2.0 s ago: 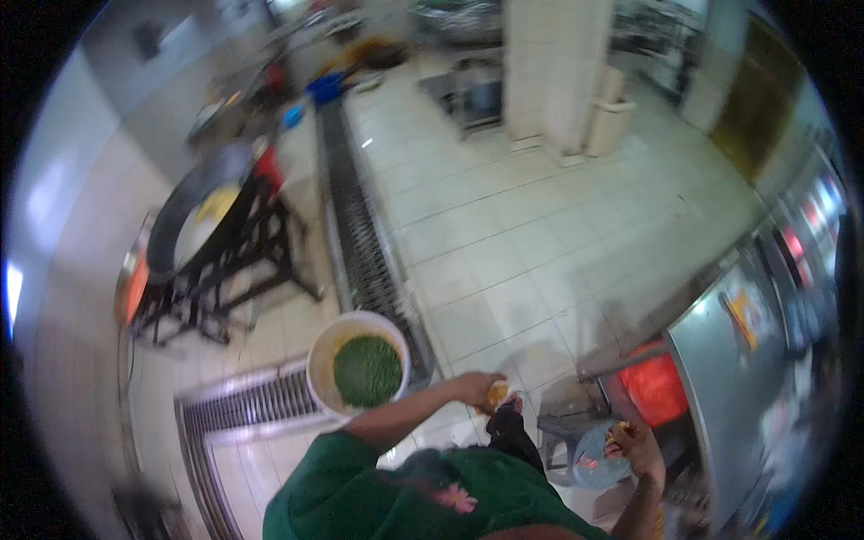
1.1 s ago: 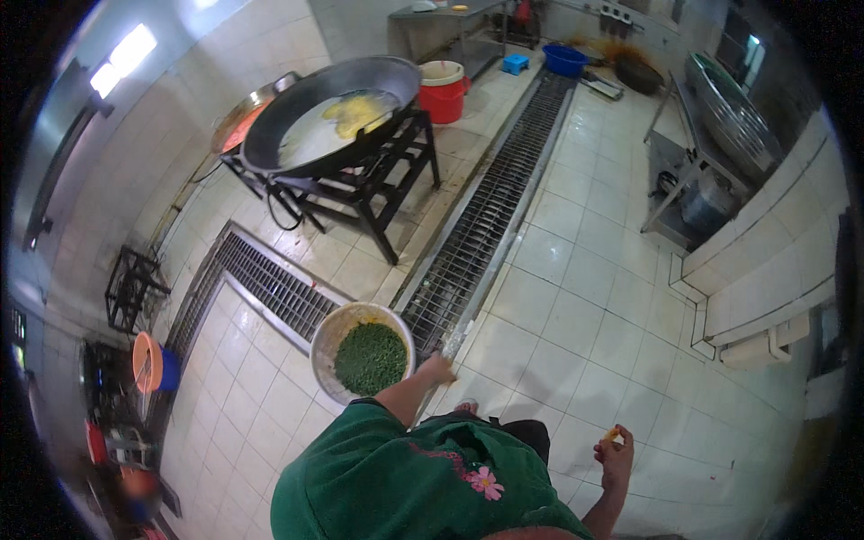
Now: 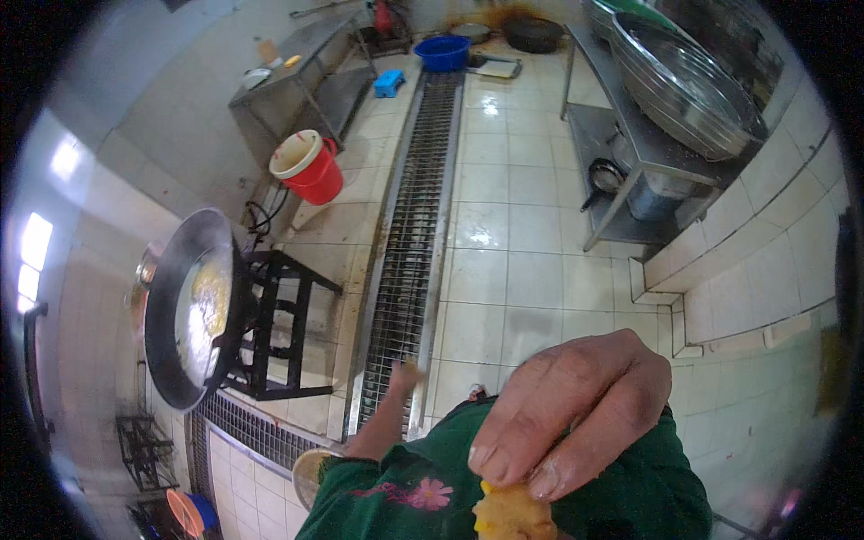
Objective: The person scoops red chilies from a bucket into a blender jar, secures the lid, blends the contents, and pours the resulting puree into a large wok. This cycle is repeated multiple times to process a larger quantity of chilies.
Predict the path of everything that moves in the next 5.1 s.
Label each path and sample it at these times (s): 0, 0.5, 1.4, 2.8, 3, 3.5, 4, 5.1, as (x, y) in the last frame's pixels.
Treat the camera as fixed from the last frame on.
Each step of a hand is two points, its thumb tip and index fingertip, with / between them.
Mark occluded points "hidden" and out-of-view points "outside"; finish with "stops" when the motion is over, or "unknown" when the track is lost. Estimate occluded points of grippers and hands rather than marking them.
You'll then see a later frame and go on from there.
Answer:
large yellow fritter: (412, 366) (397, 266) (382, 136) (351, 53) (335, 54) (326, 32) (320, 37) (320, 37)
clear blender jar: (269, 53) (269, 53) (269, 53) (269, 53) (269, 53) (269, 53) (269, 53) (268, 99)
left hand: (428, 376)/(400, 356) (441, 342)/(408, 340) (395, 145)/(370, 145) (359, 55)/(354, 64) (342, 57)/(338, 65) (318, 62)/(325, 71) (260, 54)/(263, 59) (271, 100)/(276, 100)
right hand: (539, 489)/(544, 476) (561, 38)/(547, 30) (396, 28)/(388, 26) (358, 53)/(360, 56) (345, 54)/(344, 56) (333, 35)/(334, 37) (330, 34)/(331, 34) (303, 100)/(302, 106)

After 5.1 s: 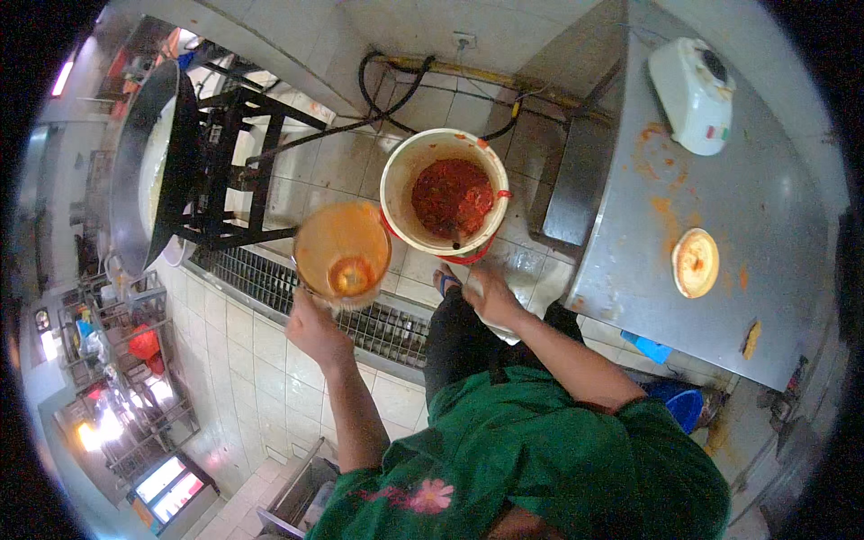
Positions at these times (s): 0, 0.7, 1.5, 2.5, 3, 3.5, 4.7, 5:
clear blender jar: (343, 255) (383, 317) (369, 293) (397, 204) (427, 203) (447, 197) (360, 256) (373, 228)
long metal ladle: (466, 227) (448, 214) (438, 206) (454, 205) (469, 213) (473, 216) (444, 209) (458, 203)
left hand: (302, 290)/(322, 292) (351, 334)/(367, 351) (346, 307)/(362, 321) (390, 204)/(384, 218) (402, 206)/(410, 212) (420, 205)/(431, 209) (337, 275)/(347, 281) (344, 246)/(353, 254)
right hand: (462, 290)/(463, 273) (442, 231)/(443, 232) (446, 222)/(451, 222) (479, 302)/(490, 273) (477, 320)/(495, 285) (476, 315)/(497, 287) (463, 251)/(467, 240) (472, 268)/(476, 252)

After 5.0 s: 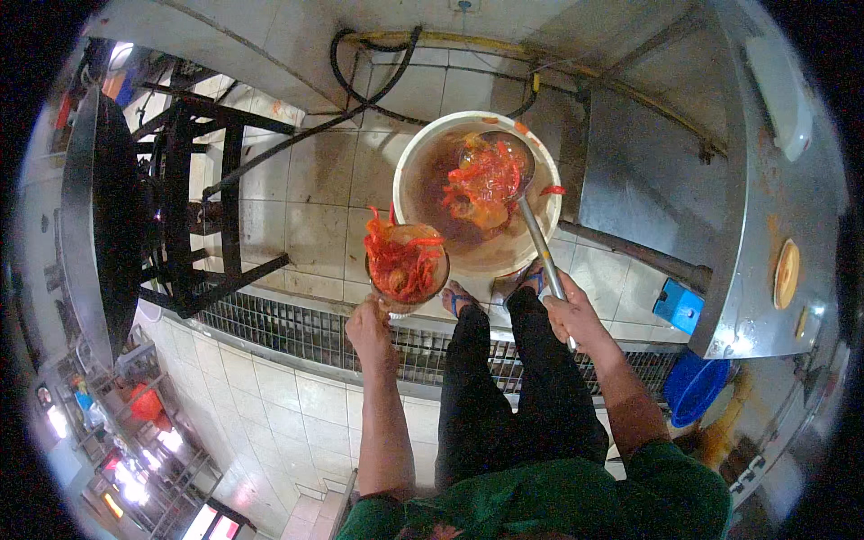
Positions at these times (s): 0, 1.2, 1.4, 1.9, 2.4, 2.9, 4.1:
clear blender jar: (406, 266) (477, 200) (474, 213) (469, 219) (458, 223) (460, 210) hidden
white round blender lid: (786, 273) (786, 273) (786, 273) (786, 273) (786, 273) (786, 273) (772, 258)
long metal ladle: (529, 219) (575, 220) (567, 200) (565, 227) (542, 244) (548, 262) hidden
left hand: (370, 299)/(385, 308) (436, 223)/(446, 229) (420, 226)/(427, 238) (418, 229)/(418, 247) (434, 212)/(437, 231) (416, 214)/(430, 227) (799, 399)/(796, 375)
right hand: (548, 299)/(544, 274) (594, 355)/(609, 306) (597, 313)/(605, 262) (616, 344)/(618, 291) (562, 366)/(574, 316) (562, 382)/(578, 338) (778, 282)/(782, 283)

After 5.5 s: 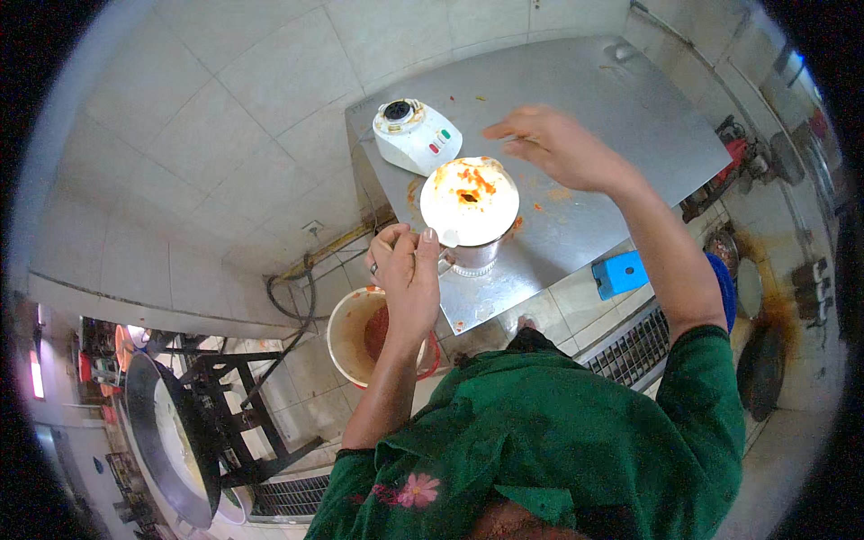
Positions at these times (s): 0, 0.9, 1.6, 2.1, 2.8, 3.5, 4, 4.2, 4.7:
clear blender jar: (473, 248) (500, 230) (425, 137) (377, 69) (415, 69) (410, 85) (415, 60) stops
white round blender lid: (468, 200) (466, 204) (366, 118) (350, 39) (402, 30) (396, 44) (407, 21) stops
left hand: (426, 240)/(422, 247) (411, 240)/(397, 225) (319, 149)/(337, 140) (305, 69)/(318, 77) (359, 47)/(370, 55) (387, 37)/(391, 34) (397, 37)/(411, 5) (387, 44)/(417, 7) (381, 44)/(416, 9)
right hand: (507, 152)/(490, 133) (503, 190)/(473, 162) (612, 357)/(604, 352) (604, 353)/(597, 357) (491, 157)/(499, 131) (449, 172)/(486, 121) (460, 151)/(488, 115) (459, 147)/(487, 111) (561, 281)/(551, 283)

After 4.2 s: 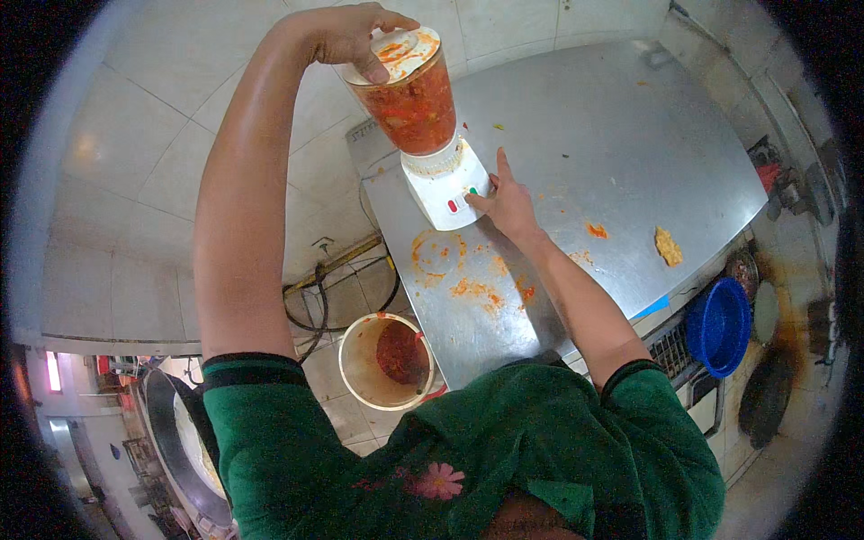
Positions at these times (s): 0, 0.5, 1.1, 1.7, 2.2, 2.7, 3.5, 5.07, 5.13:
left hand: (373, 88)/(412, 26) (366, 89)/(412, 28) (366, 90)/(411, 31) (365, 90)/(410, 28) (366, 88)/(408, 24) (376, 81)/(411, 27) (372, 82)/(409, 27) (399, 46)/(395, 6) (381, 15)/(380, 4)
right hand: (470, 197)/(506, 150) (569, 355)/(560, 351) (592, 405)/(592, 399) (609, 372)/(609, 365) (591, 254)/(585, 243) (497, 211)/(503, 190) (492, 200)/(504, 168) (456, 222)/(484, 165) (455, 226)/(486, 167)

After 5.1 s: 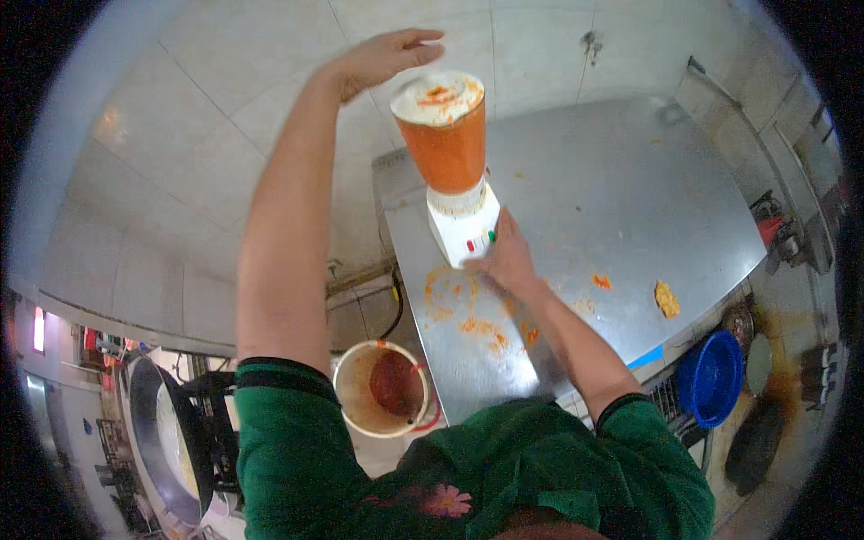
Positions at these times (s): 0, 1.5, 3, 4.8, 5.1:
clear blender jar: (447, 151) (431, 146) (450, 400) outside (193, 529)
white round blender lid: (437, 99) (437, 99) (572, 260) (454, 440) (454, 440)
left hand: (433, 52)/(430, 39) (360, 118)/(377, 151) (400, 439)/(435, 447) outside (184, 539)/outside
right hand: (469, 261)/(505, 208) (489, 215)/(523, 173) (590, 226)/(593, 238) (350, 516)/(355, 504) (436, 487)/(437, 480)

